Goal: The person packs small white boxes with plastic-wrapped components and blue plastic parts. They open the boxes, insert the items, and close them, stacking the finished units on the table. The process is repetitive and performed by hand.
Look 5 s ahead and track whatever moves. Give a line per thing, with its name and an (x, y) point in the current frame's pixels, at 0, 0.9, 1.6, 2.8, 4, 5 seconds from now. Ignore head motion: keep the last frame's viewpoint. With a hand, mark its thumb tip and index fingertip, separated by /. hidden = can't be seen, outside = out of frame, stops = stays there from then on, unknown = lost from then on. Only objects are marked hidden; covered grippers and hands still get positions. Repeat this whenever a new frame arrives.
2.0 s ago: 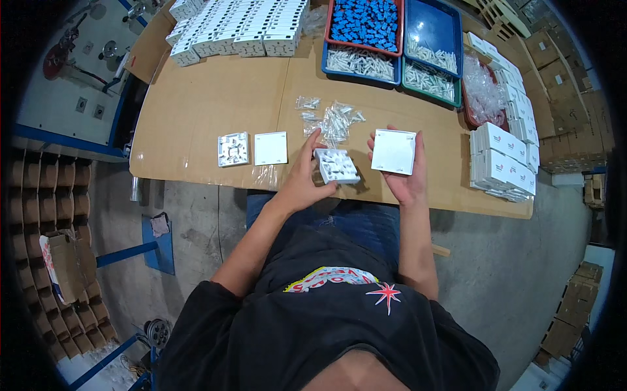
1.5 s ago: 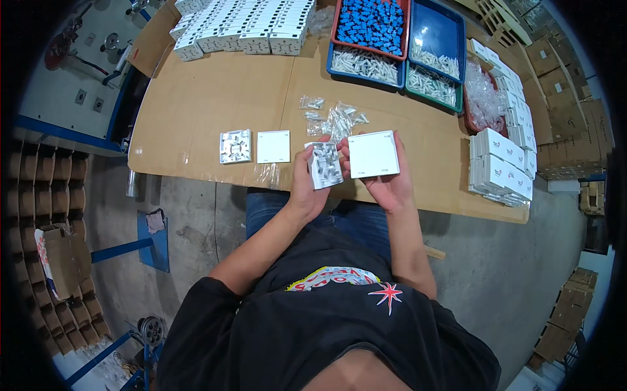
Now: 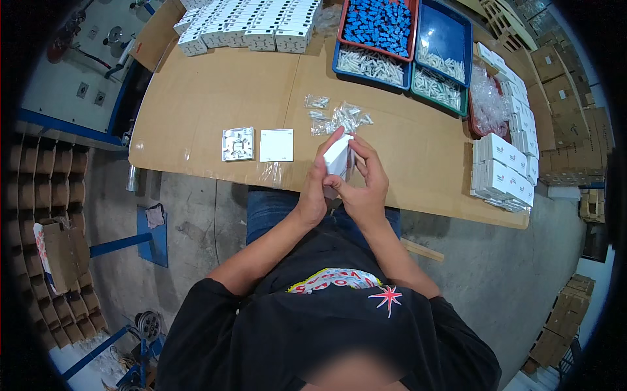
white box tray with parts: (335, 154) (351, 164) hidden hidden hidden hidden
white square box lid: (342, 161) (353, 169) (348, 153) (528, 194) hidden hidden
white box tray with parts: (238, 144) (238, 144) (238, 144) (238, 144) (241, 140) (283, 154)
white square box lid: (276, 145) (276, 145) (276, 145) (276, 145) (297, 135) (315, 138)
left hand: (321, 153)/(341, 132) (358, 181)/(363, 150) (339, 156)/(339, 151) (358, 191)/(360, 183) (245, 151)/(215, 142) (251, 141)/(280, 123)
right hand: (324, 177)/(353, 143) (389, 128)/(367, 156) (355, 174)/(372, 148) (524, 190)/(532, 195) (295, 136)/(303, 126) (310, 143)/(319, 125)

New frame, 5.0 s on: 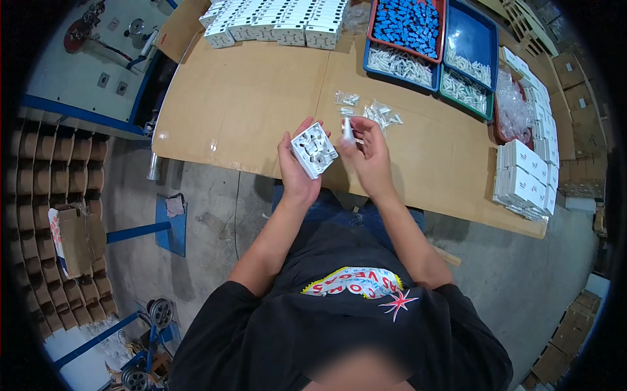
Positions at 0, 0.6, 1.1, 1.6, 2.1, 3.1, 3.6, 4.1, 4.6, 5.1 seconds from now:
white box tray with parts: (315, 150) (319, 143) (324, 143) (361, 161) (353, 154) (392, 159) (393, 163) hidden hidden hidden
white square box lid: (348, 135) (329, 149) (331, 146) (365, 164) (358, 162) (395, 165) (397, 167) (387, 173) (387, 213) (511, 155)
left hand: (282, 134)/(312, 119) (298, 138)/(325, 118) (338, 145)/(330, 117) (376, 175)/(371, 131) (362, 170)/(355, 144) (377, 174)/(372, 150) (382, 180)/(380, 162) (377, 170)/(379, 161) (382, 194)/(389, 177) (372, 167)/(375, 161)
right hand: (343, 140)/(352, 123) (306, 169)/(336, 128) (351, 143)/(340, 127) (394, 117)/(368, 140) (378, 126)/(365, 133) (432, 137)/(409, 142) (439, 137)/(414, 147) (405, 138)/(401, 134) (392, 232)/(388, 189) (498, 164)/(513, 158)

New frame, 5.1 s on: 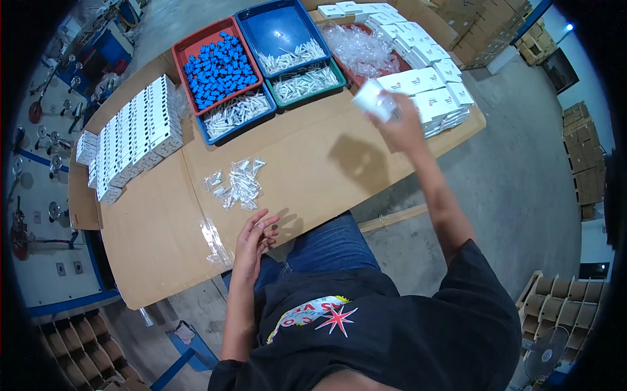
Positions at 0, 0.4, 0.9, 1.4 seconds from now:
white square box lid: (375, 101) (438, 75) (418, 77) hidden
left hand: (262, 223)/(267, 212) (274, 231)/(275, 219) (245, 229)/(244, 222) (238, 229)/(236, 222)
right hand: (371, 119)/(383, 98) (422, 71)/(438, 69) (411, 72)/(417, 65) (294, 183)/(292, 175)

